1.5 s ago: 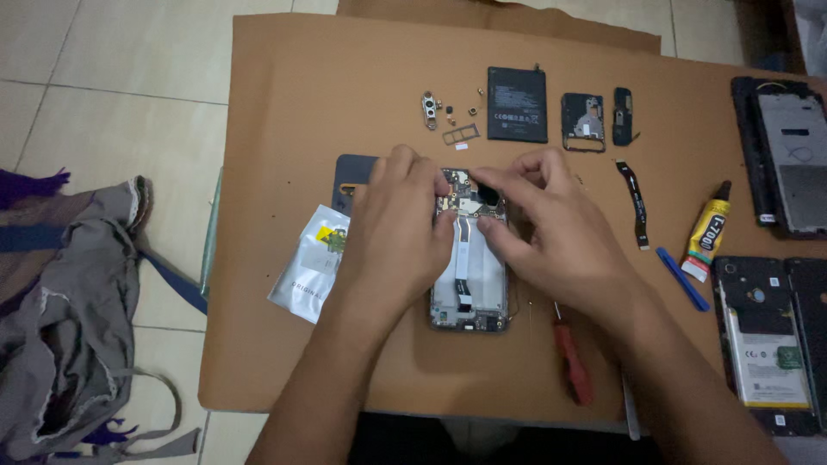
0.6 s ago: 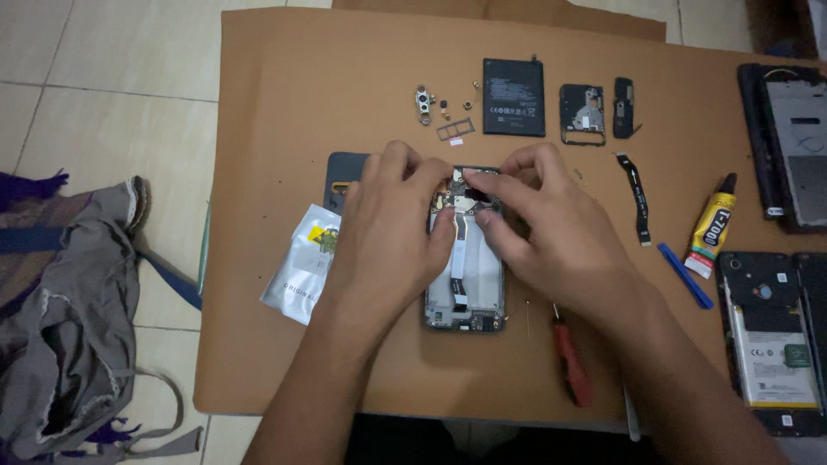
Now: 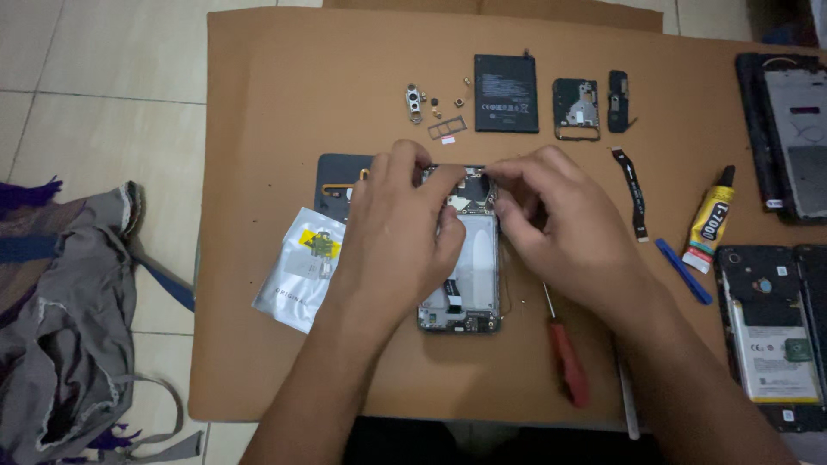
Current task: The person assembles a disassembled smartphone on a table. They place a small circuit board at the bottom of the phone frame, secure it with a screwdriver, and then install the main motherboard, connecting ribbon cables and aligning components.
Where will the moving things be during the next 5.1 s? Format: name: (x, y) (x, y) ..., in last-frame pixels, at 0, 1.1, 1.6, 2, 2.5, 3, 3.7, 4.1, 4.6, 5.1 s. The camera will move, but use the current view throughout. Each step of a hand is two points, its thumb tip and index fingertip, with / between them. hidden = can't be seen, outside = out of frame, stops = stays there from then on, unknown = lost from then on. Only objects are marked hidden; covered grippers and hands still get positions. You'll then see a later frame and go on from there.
open smartphone frame with motherboard: (461, 249) (461, 249) (461, 249) (461, 249) (467, 244) (473, 257) (446, 278) (430, 287) (423, 334) (419, 340)
left hand: (451, 217)/(461, 173) (434, 198)/(458, 168) (438, 190)/(441, 140) (436, 244)/(413, 196) (436, 239)/(392, 198) (448, 258)/(438, 206) (440, 319)/(409, 244) (428, 336)/(384, 261) (398, 317)/(386, 271) (401, 321)/(390, 282)
right hand: (499, 203)/(490, 172) (512, 221)/(491, 209) (509, 218)/(486, 207) (547, 229)/(537, 211) (498, 249)/(519, 248) (489, 260)/(497, 253) (474, 261)/(490, 253) (466, 272)/(483, 260) (459, 308)/(478, 298) (465, 312)/(486, 306)

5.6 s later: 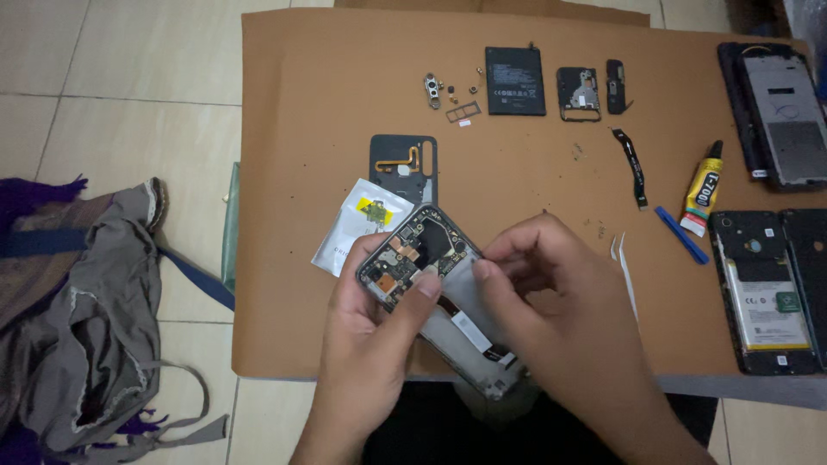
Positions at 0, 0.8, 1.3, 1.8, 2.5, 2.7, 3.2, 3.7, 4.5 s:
open smartphone frame with motherboard: (446, 300) (451, 300) (459, 294) (450, 271) (436, 266) (433, 268) (437, 264) (441, 256) (441, 254)
left hand: (431, 278)/(415, 242) (449, 242)/(414, 211) (457, 242)/(422, 207) (460, 217)/(410, 168) (464, 225)/(403, 185) (460, 226)/(399, 186) (470, 239)/(397, 174) (468, 232)/(397, 161) (461, 229)/(403, 165)
right hand: (481, 269)/(492, 258) (476, 272)/(479, 261) (480, 253)/(480, 249) (488, 245)/(494, 228) (485, 261)/(494, 232) (481, 272)/(485, 239) (481, 273)/(488, 240) stops

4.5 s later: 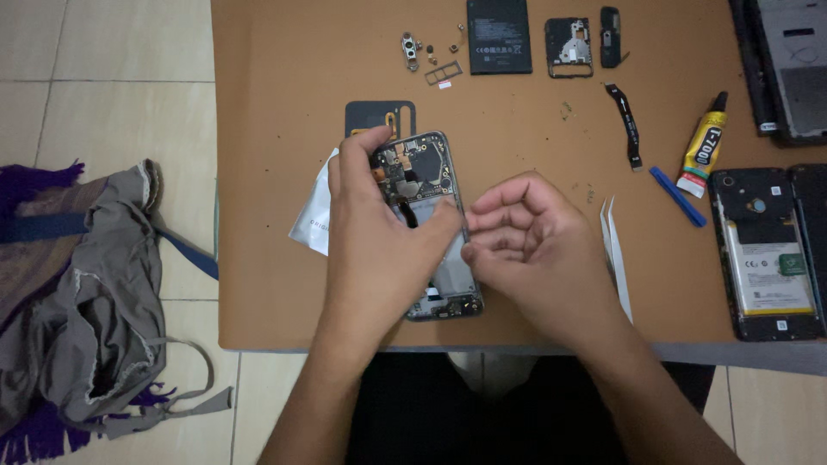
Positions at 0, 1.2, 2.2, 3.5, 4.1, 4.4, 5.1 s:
open smartphone frame with motherboard: (424, 227) (428, 229) (436, 237) (422, 213) (411, 200) (415, 200) (420, 202)
left hand: (446, 200)/(381, 131) (466, 242)/(363, 131) (464, 245)/(365, 131) (432, 245)/(352, 155) (440, 280)/(349, 188) (446, 288)/(353, 188) (444, 290)/(359, 180)
right hand: (470, 253)/(478, 211) (477, 245)/(480, 205) (488, 234)/(484, 202) (482, 274)/(478, 209) (479, 295)/(476, 205) (476, 289)/(482, 202) (480, 298)/(468, 274)

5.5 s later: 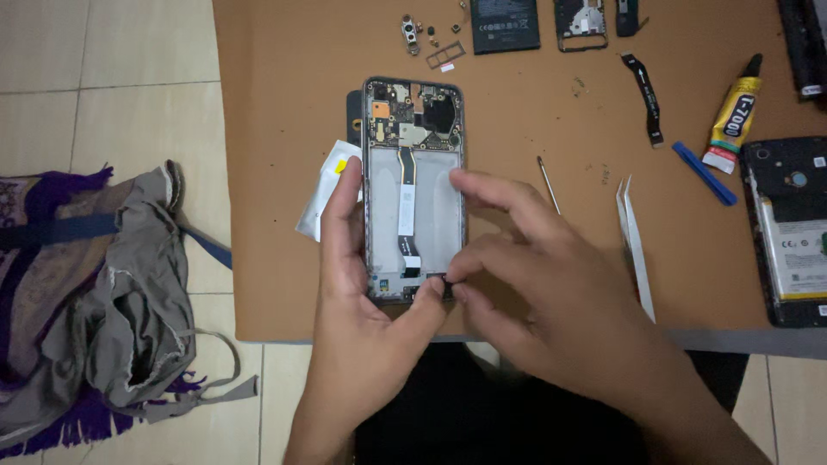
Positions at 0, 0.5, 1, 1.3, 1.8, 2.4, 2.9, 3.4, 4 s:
open smartphone frame with motherboard: (413, 190) (407, 179) (445, 181) (435, 173) (423, 160) (410, 164) stops
curved metal tweezers: (636, 248) (636, 248) (636, 248) (646, 252) (587, 296) (537, 302) (533, 299) (529, 300) (535, 295)
left hand: (432, 280)/(352, 163) (421, 262)/(378, 169) (461, 265)/(423, 175) (462, 261)/(413, 165) (455, 260)/(397, 165) (448, 261)/(385, 166) (449, 263)/(390, 169) stops
right hand: (465, 302)/(461, 276) (656, 184)/(673, 175) (692, 167)/(708, 157) (624, 234)/(659, 230) (561, 315)/(572, 265) (526, 322)/(529, 299) (520, 320)/(524, 300) (508, 319)/(513, 302) (528, 315)/(532, 304)

